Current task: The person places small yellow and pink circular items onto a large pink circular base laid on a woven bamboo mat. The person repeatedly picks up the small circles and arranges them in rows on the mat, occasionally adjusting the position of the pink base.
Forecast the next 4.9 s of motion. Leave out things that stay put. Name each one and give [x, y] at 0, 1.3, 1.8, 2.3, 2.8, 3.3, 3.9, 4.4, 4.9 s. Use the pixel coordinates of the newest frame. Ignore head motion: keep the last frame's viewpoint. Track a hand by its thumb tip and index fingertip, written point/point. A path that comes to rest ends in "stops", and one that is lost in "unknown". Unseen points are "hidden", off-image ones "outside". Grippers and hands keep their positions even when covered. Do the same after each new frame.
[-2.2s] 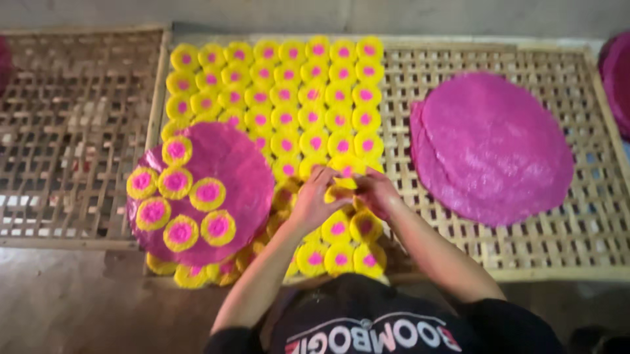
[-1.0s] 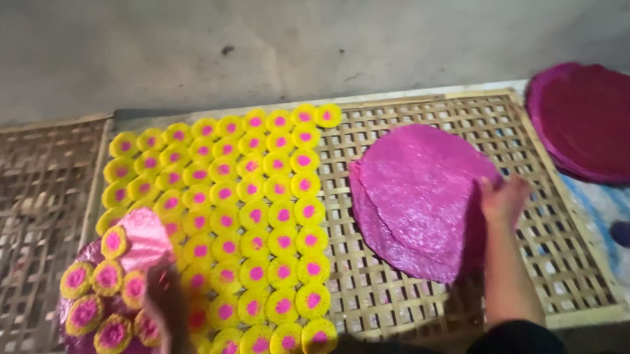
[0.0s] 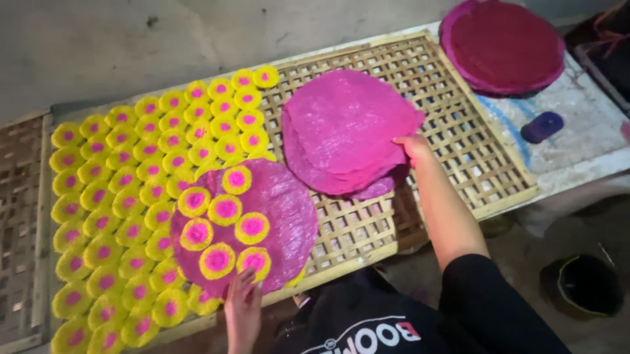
round pink plastic sheet: [244, 228] [242, 221] [212, 237] [316, 213] [349, 207] stops
bunch of round pink sheets: [349, 131] [528, 38] hidden hidden hidden hidden hidden hidden hidden
round pink plastic sheet: [372, 189] [332, 158] [470, 63] [486, 81] stops
yellow disc with pink center: [236, 179] [258, 155] [221, 177] [299, 161] [313, 162] [319, 159] [323, 161] [326, 144] [290, 76]
yellow disc with pink center: [194, 202] [223, 169] [180, 195] [261, 189] [286, 190] [286, 190] [286, 190] [286, 190] [301, 180]
yellow disc with pink center: [225, 209] [234, 189] [199, 210] [291, 196] [325, 193] stops
yellow disc with pink center: [196, 234] [218, 202] [176, 229] [270, 220] [305, 220] stops
yellow disc with pink center: [252, 227] [252, 211] [220, 231] [317, 209] [356, 207] stops
yellow disc with pink center: [254, 264] [240, 254] [212, 274] [336, 254] [370, 242] stops
yellow disc with pink center: [218, 261] [220, 237] [185, 261] [294, 245] [333, 243] stops
left hand: [261, 283]/[253, 269] [307, 201]/[297, 193] [276, 210]/[268, 213] [358, 201]/[351, 186] [248, 246]/[239, 241] [261, 249]/[250, 247] [218, 259]/[206, 252] [283, 204]/[276, 189] [296, 180]/[290, 164]
right hand: [392, 137]/[394, 129] [388, 113]/[392, 106] [514, 40]/[509, 43] [374, 135]/[367, 126] [324, 167]/[319, 162] [329, 160]/[325, 156] [326, 172]/[325, 158] [330, 137]/[330, 134] [289, 69]/[291, 64]

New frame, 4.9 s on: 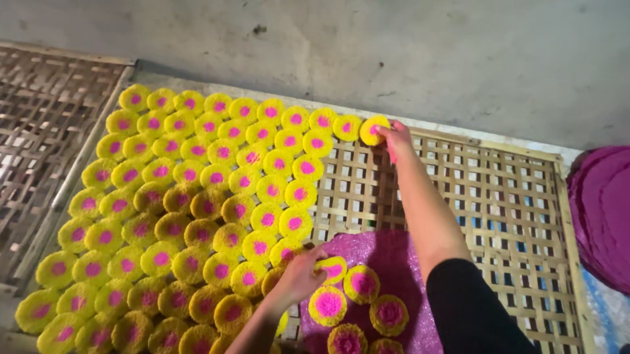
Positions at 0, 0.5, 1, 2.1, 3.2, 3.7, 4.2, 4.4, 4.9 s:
yellow disc with pink center: [331, 269] [325, 181] [393, 138] [400, 135] stops
yellow disc with pink center: [361, 284] [361, 284] [360, 289] [421, 146] [428, 138] stops
yellow disc with pink center: [328, 305] [328, 305] [328, 305] [330, 324] [382, 201] [452, 147] [455, 139] stops
yellow disc with pink center: [389, 315] [389, 315] [389, 315] [389, 315] [389, 315] [383, 318] [422, 294] [446, 264] [483, 148]
yellow disc with pink center: [386, 348] [386, 348] [386, 348] [386, 348] [386, 348] [386, 348] [386, 348] [386, 348] [403, 321]
left hand: [326, 272]/[328, 247] [333, 185]/[325, 174] [359, 292]/[361, 267] [331, 328]/[341, 304] [396, 234]/[385, 210] [373, 334]/[377, 320] [444, 309]/[428, 274] [457, 318]/[457, 289] [400, 339]/[392, 329]
right hand: [377, 127]/[381, 122] [349, 147]/[354, 151] [396, 134]/[398, 129] [423, 144]/[429, 140] [388, 195]/[381, 190] [451, 144]/[461, 134] [422, 276]/[411, 282] [452, 259]/[441, 250] [485, 145]/[495, 133]

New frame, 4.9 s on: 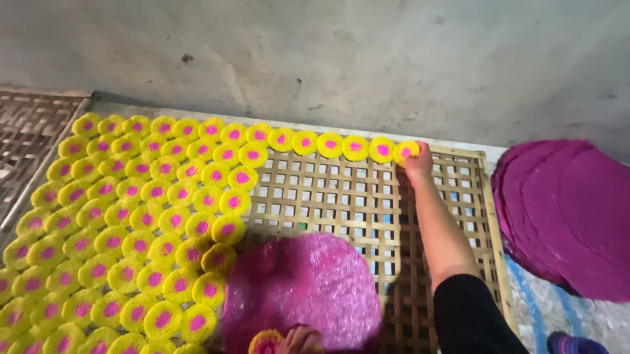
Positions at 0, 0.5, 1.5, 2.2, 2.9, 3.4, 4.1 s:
round pink plastic sheet: [302, 305] [302, 305] [307, 306] [412, 217] [558, 253] [410, 346] [406, 338]
yellow disc with pink center: [407, 152] [422, 151] stops
yellow disc with pink center: [311, 315] [326, 278] [437, 159] [445, 156] [453, 153] stops
yellow disc with pink center: [266, 344] [266, 344] [266, 344] [376, 226] [565, 243] [440, 325] [433, 323]
left hand: [324, 341]/[317, 331] [325, 274]/[322, 272] [282, 278]/[261, 258] [246, 319]/[229, 302] [342, 308]/[337, 288] [421, 303]/[430, 294] [410, 306]/[417, 287]
right hand: [407, 150]/[415, 138] [355, 228]/[348, 241] [441, 157]/[458, 149] [513, 208]/[510, 203] [502, 297]/[490, 289] [489, 308]/[482, 303] [438, 324]/[443, 312]

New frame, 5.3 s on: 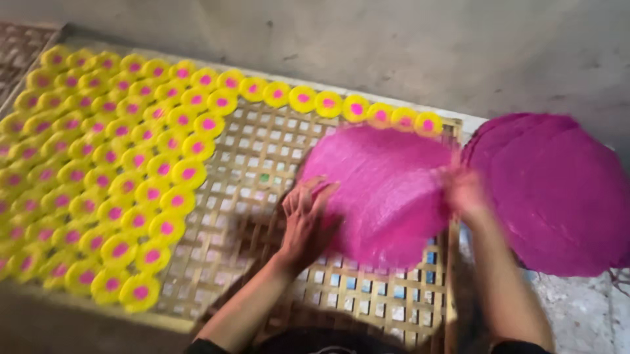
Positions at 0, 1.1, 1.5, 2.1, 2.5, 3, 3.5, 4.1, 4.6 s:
left hand: [336, 218]/[330, 189] outside/[20, 335] outside outside outside outside outside outside outside
right hand: [448, 173]/[443, 159] [162, 257]/[170, 240] outside outside outside outside outside outside outside

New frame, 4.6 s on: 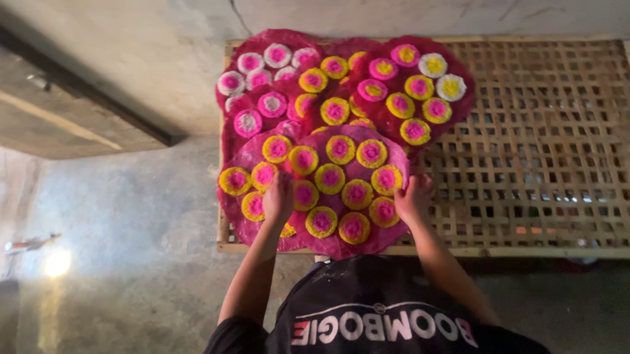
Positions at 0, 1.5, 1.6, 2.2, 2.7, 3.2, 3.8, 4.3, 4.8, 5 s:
round pink plastic sheet: [345, 191] [394, 111] [397, 114] [503, 219] [557, 293] outside outside outside stops
round dark red plastic sheet: [411, 91] [397, 123] [400, 126] [504, 232] [557, 308] outside outside hidden hidden hidden
yellow disc with pink center: hidden hidden hidden [529, 241] [593, 323] outside outside outside stops
left hand: [291, 181]/[287, 178] [333, 103]/[330, 96] [341, 103]/[340, 96] [430, 175]/[430, 173] [501, 237]/[505, 233] outside outside outside outside outside
right hand: [397, 190]/[411, 178] [444, 94]/[455, 84] [450, 95]/[456, 91] [570, 223]/[566, 207] outside outside outside outside outside outside

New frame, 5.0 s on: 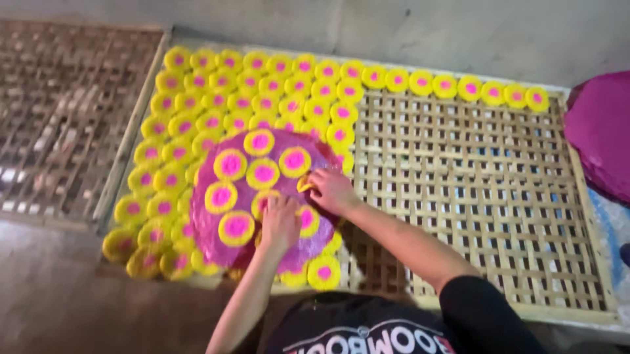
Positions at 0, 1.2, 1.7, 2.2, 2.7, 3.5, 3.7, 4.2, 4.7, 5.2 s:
yellow disc with pink center: [307, 183] [390, 93] stops
yellow disc with pink center: [304, 220] [376, 114] [378, 109] [387, 111] stops
yellow disc with pink center: [294, 161] [294, 161] [294, 161] [355, 147] [372, 134] [385, 130] stops
yellow disc with pink center: [259, 142] [259, 142] [259, 142] [259, 142] [271, 130] [388, 158] [379, 152] [388, 152] stops
yellow disc with pink center: [229, 164] [229, 164] [229, 164] [229, 164] [229, 164] [229, 164] [237, 157] [337, 178] [375, 176] [386, 171]
yellow disc with pink center: [262, 174] [262, 174] [262, 174] [262, 174] [262, 174] [262, 174] [262, 174] [262, 174] [248, 154] [335, 165]
left hand: [297, 216]/[296, 202] [380, 119]/[376, 108] [302, 152]/[297, 139] [357, 148]/[350, 138] [272, 133]/[259, 118] [292, 163]/[280, 145] [270, 168]/[270, 153] [337, 187]/[333, 176] [246, 159]/[228, 146] [337, 169]/[330, 156]
right hand: [315, 187]/[314, 179] [385, 112]/[375, 116] [379, 112]/[384, 101] [376, 129]/[364, 135] [378, 133]/[380, 121] [389, 158]/[389, 148] [378, 155]/[383, 143] [364, 173]/[356, 175] [378, 177]/[381, 164] [377, 175]/[370, 171]

